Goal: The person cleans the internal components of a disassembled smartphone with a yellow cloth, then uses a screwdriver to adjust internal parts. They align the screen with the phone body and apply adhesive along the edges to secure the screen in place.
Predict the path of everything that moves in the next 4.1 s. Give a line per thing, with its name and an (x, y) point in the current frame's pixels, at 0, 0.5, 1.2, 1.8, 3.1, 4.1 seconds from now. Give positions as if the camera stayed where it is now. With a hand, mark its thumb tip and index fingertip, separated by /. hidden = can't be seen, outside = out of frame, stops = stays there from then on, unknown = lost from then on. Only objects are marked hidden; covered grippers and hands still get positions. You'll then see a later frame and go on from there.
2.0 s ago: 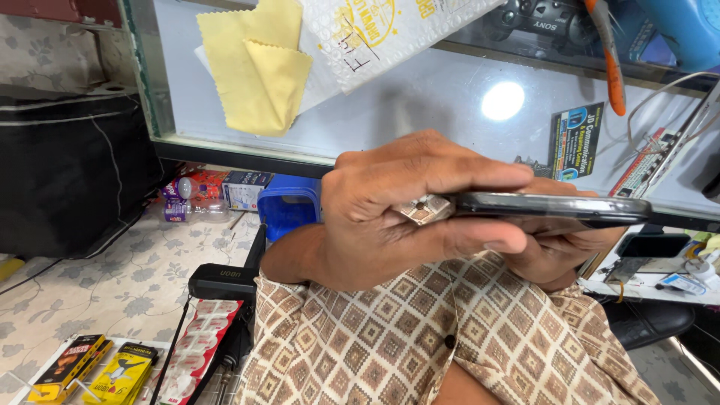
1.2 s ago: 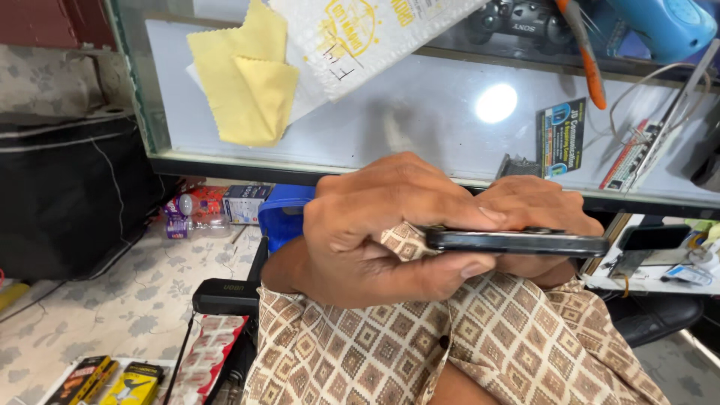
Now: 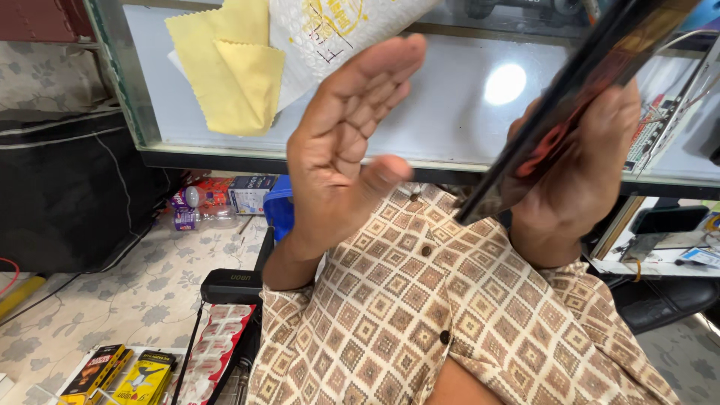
black smartphone with red-printed screen film: (574, 107) (581, 88) (611, 75) (661, 100) (532, 92) (566, 56)
left hand: (418, 168)/(386, 50) (565, 221)/(520, 128) (584, 148)/(567, 81) (597, 185)/(592, 109) (532, 119)/(518, 106) (523, 41)/(543, 36)
right hand: (617, 113)/(580, 100) (648, 41)/(625, 43) (665, 57)/(704, 11) (702, 123)/(704, 104) (711, 120)/outside (713, 49)/(690, 56)

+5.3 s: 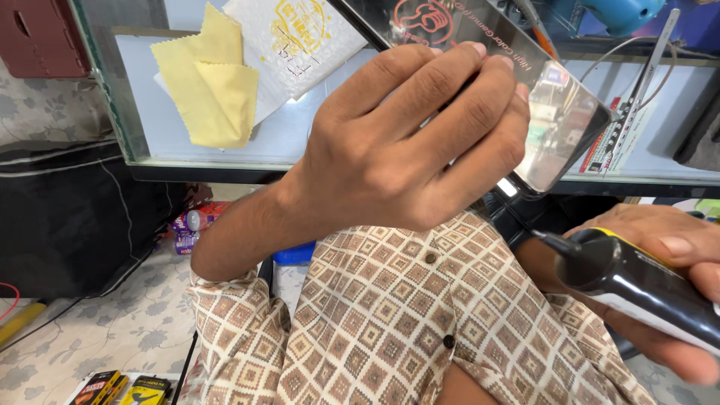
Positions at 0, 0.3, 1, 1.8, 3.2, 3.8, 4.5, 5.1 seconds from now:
black smartphone with red-printed screen film: (478, 79) (474, 78) (473, 84) (470, 94) (469, 95) (466, 93) (462, 94) (448, 128)
black adhesive tube with nozzle: (641, 287) (642, 279) (636, 269) (630, 257) (625, 246) (625, 229) (631, 206) (606, 274)
left hand: (463, 102)/(488, 100) (459, 97)/(485, 104) (458, 97)/(484, 108) (454, 100)/(482, 117) (462, 105)/(488, 118) (458, 105)/(484, 118) (465, 110)/(490, 121) (421, 149)/(421, 130)
right hand: (713, 352)/(671, 240) (702, 371)/(653, 274) (704, 355)/(663, 287) (710, 326)/(670, 264) (653, 298)/(686, 271) (687, 282)/(698, 245) (692, 263)/(685, 214) (650, 275)/(655, 233)

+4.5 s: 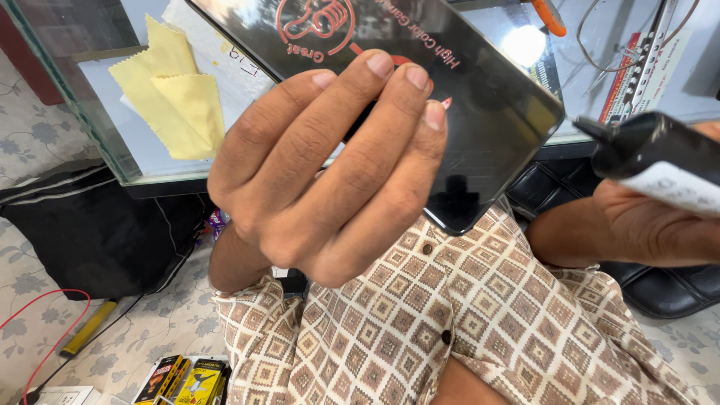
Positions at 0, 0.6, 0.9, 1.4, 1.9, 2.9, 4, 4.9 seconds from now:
black smartphone with red-printed screen film: (394, 84) (385, 126) (383, 131) (386, 137) (386, 142) (425, 198) (404, 205) (392, 197)
black adhesive tube with nozzle: (661, 161) (634, 240) (628, 247) (632, 253) (632, 259) (614, 289) (602, 253) (594, 227)
left hand: (400, 103)/(434, 111) (357, 155)/(358, 131) (360, 163)/(361, 144) (358, 171)/(363, 150) (356, 176)/(362, 155) (398, 204)/(391, 171) (363, 214)/(364, 175) (352, 205)/(346, 168)
right hand: outside (687, 238)/(694, 188) (664, 268)/(686, 222) (660, 263)/(693, 219) (652, 264)/(695, 224) (634, 255)/(690, 218) (627, 254)/(710, 217) (618, 228)/(719, 192)

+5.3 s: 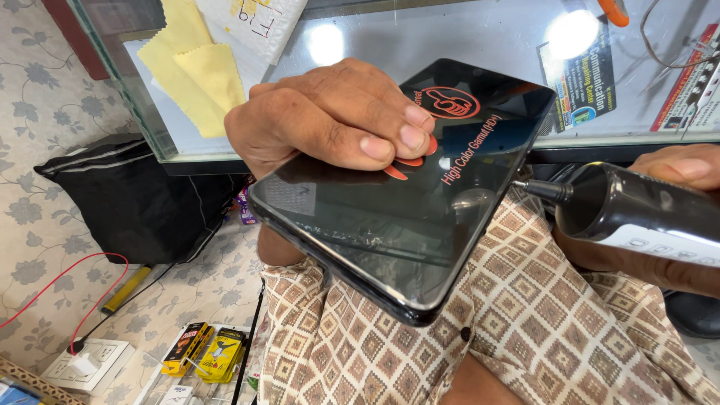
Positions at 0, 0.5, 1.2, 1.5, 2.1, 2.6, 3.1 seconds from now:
black smartphone with red-printed screen film: (414, 180) (401, 183) (398, 205) (392, 222) (394, 242) (384, 237) (364, 211)
black adhesive tube with nozzle: (637, 211) (637, 192) (659, 184) (666, 238) (634, 268) (634, 245) (636, 199)
left hand: (362, 187)/(365, 151) (353, 182)/(350, 155) (360, 198)/(345, 180) (370, 222)/(342, 197) (348, 253)/(341, 234) (355, 246)/(330, 224) (325, 192)/(309, 171)
right hand: (641, 204)/outside (642, 184)/outside (636, 172)/outside (644, 209)/outside (638, 241)/outside (637, 223)/outside (636, 178)/outside

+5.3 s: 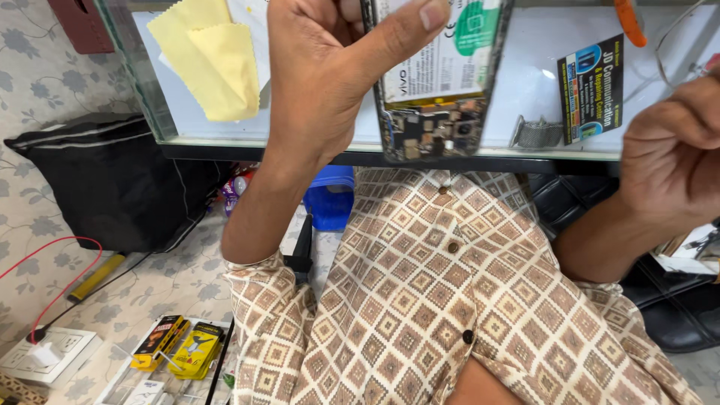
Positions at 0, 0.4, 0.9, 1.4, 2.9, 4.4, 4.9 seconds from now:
black smartphone with red-printed screen film: (436, 62) (428, 32) (384, 27) (419, 21) (322, 81) (410, 127) (392, 130)
black adhesive tube with nozzle: hidden hidden hidden (699, 120) (657, 181) (632, 286) (682, 252)
left hand: (418, 23)/(391, 39) outside (301, 4)/outside (354, 46)/(348, 26) (388, 158)/(364, 100) (359, 96)/(366, 92) (349, 98)/(353, 98)

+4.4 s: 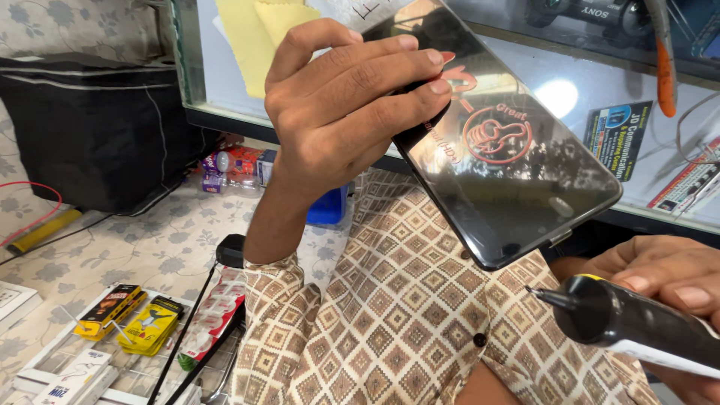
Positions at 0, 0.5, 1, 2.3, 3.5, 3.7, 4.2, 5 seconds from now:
black smartphone with red-printed screen film: (478, 135) (460, 134) (465, 136) (454, 138) (458, 188) (460, 191) (454, 191) (450, 193)
black adhesive tube with nozzle: (632, 324) (683, 299) (661, 303) (656, 290) (647, 311) (642, 324) (639, 321) (635, 320)
left hand: (433, 94)/(443, 92) (426, 93)/(429, 95) (422, 93)/(427, 96) (428, 100)/(421, 104) (439, 136)/(443, 135) (445, 140)/(447, 137) (435, 140)/(436, 143) (425, 142)/(429, 146)
right hand: (665, 339)/(671, 283) (705, 355)/(709, 290) outside (652, 261)/(615, 313) (691, 308)/(654, 266) (681, 308)/(657, 267) (663, 308)/(674, 268) (651, 311)/(677, 277)

